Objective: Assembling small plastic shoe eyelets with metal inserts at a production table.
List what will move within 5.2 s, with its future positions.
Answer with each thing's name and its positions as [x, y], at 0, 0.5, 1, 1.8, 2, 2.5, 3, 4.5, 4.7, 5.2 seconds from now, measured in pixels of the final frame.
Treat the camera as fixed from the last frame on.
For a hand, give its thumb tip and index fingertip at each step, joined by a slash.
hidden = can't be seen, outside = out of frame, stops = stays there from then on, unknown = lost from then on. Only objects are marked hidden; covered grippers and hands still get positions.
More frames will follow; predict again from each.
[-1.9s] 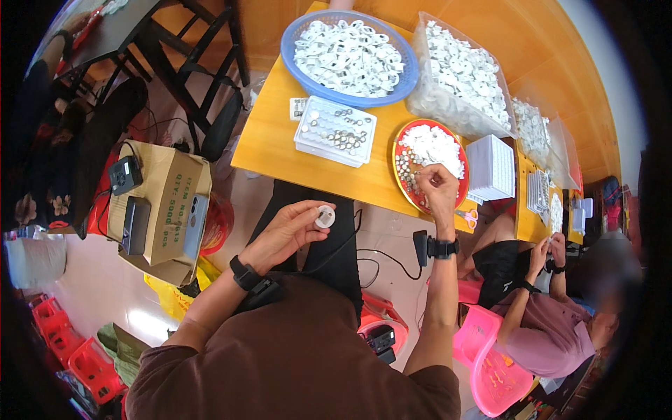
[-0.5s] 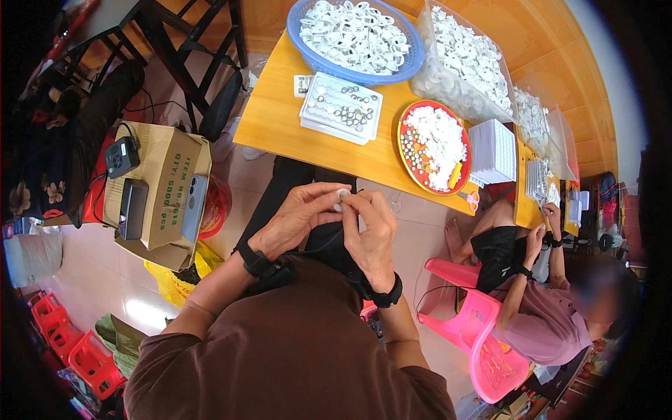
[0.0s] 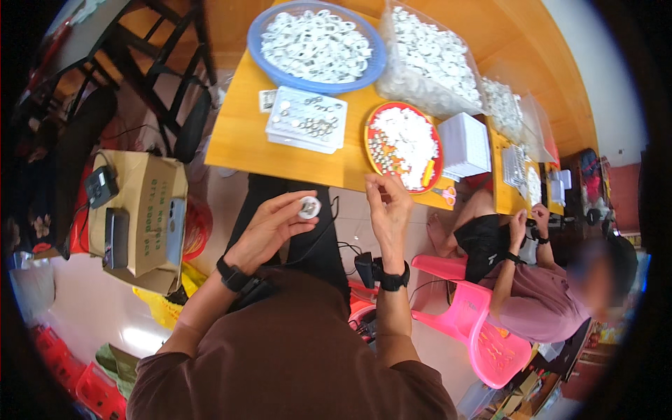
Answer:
right hand: [372, 184]/[371, 179] [382, 128]/[381, 125] [379, 129]/[378, 125] [321, 213]/[322, 209] [319, 215]/[320, 212] [320, 215]/[323, 210] [319, 217]/[323, 214] [325, 205]/[326, 198] [389, 178]/[387, 175] [396, 166]/[396, 158]

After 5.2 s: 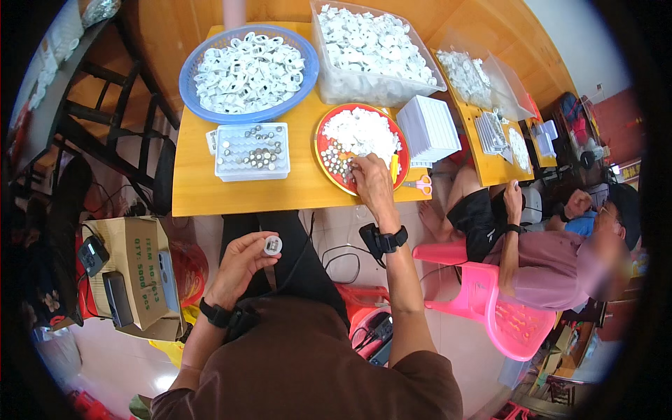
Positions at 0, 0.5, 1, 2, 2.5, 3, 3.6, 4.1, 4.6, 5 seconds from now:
white plastic ring housing: [272, 246] [273, 248] [273, 246] [272, 249] [278, 250] [279, 245] [275, 250] [280, 246] [283, 252] [286, 248]
small white plastic cap: hidden hidden [350, 172] [272, 251] [278, 250] [279, 244] hidden hidden hidden hidden
left hand: [263, 240]/[275, 234] [262, 242]/[275, 237] [260, 239]/[274, 234] [262, 241]/[276, 232] [272, 243]/[284, 236] [274, 243]/[280, 235] [277, 249]/[279, 245] [273, 251]/[277, 234] stops
right hand: [359, 170]/[358, 162] [358, 163]/[360, 159] [356, 172]/[349, 166] [280, 246]/[273, 241] [285, 247]/[281, 240] [285, 249]/[288, 237] [280, 249]/[284, 246] [287, 243]/[289, 237] stops

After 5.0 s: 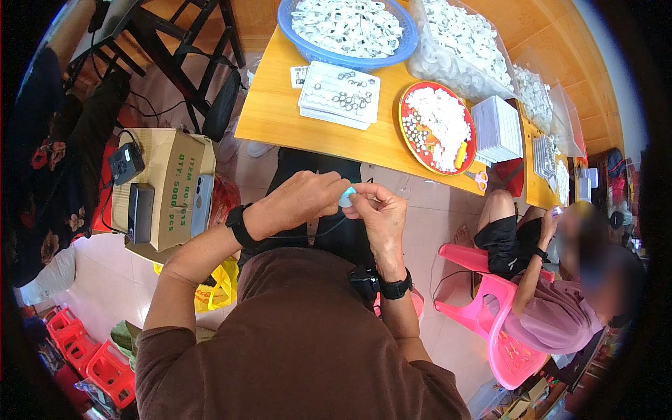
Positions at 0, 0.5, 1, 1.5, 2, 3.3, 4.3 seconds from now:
white plastic ring housing: [348, 196] [330, 188] [330, 185] [437, 75] hidden hidden hidden
left hand: [331, 199]/[338, 189] [326, 187]/[334, 181] [325, 185]/[333, 174] [327, 197]/[338, 193] [319, 195]/[332, 192] [290, 21]/[285, 17] [347, 185]/[354, 161]
right hand: [350, 193]/[348, 187] [336, 190]/[340, 185] [338, 187]/[341, 180] [448, 74]/[446, 74] [450, 17]/[450, 15] [366, 205]/[363, 201] [360, 179]/[357, 169]

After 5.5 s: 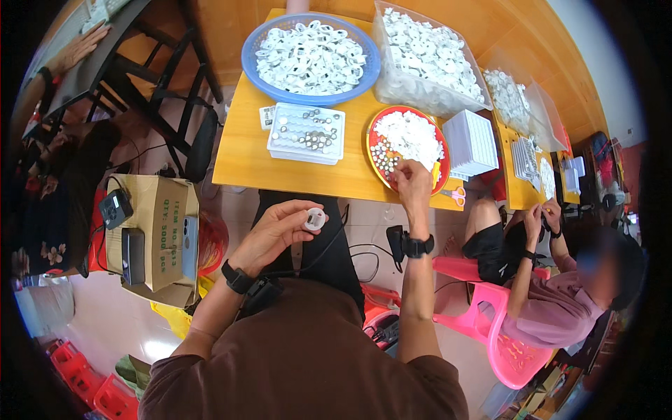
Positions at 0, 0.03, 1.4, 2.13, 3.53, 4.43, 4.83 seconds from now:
right hand: [394, 174]/[396, 170] [395, 174]/[396, 170] [343, 211]/[344, 203] [393, 165]/[393, 164] [327, 219]/[323, 212] [321, 215]/[326, 209] [316, 219]/[325, 210]

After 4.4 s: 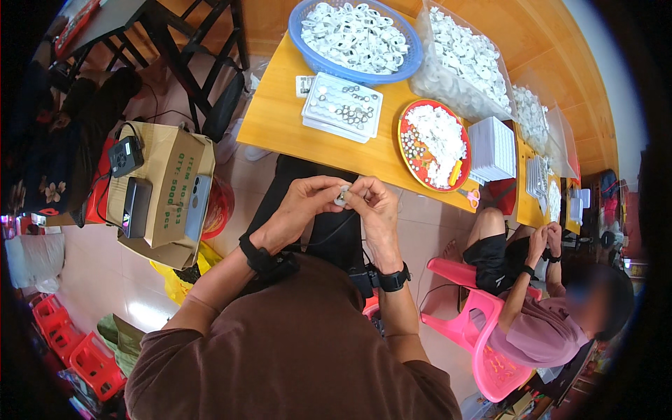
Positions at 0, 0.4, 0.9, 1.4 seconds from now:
right hand: [345, 195]/[352, 190] [339, 198]/[349, 191] [434, 181]/[437, 179] [430, 173]/[432, 167]

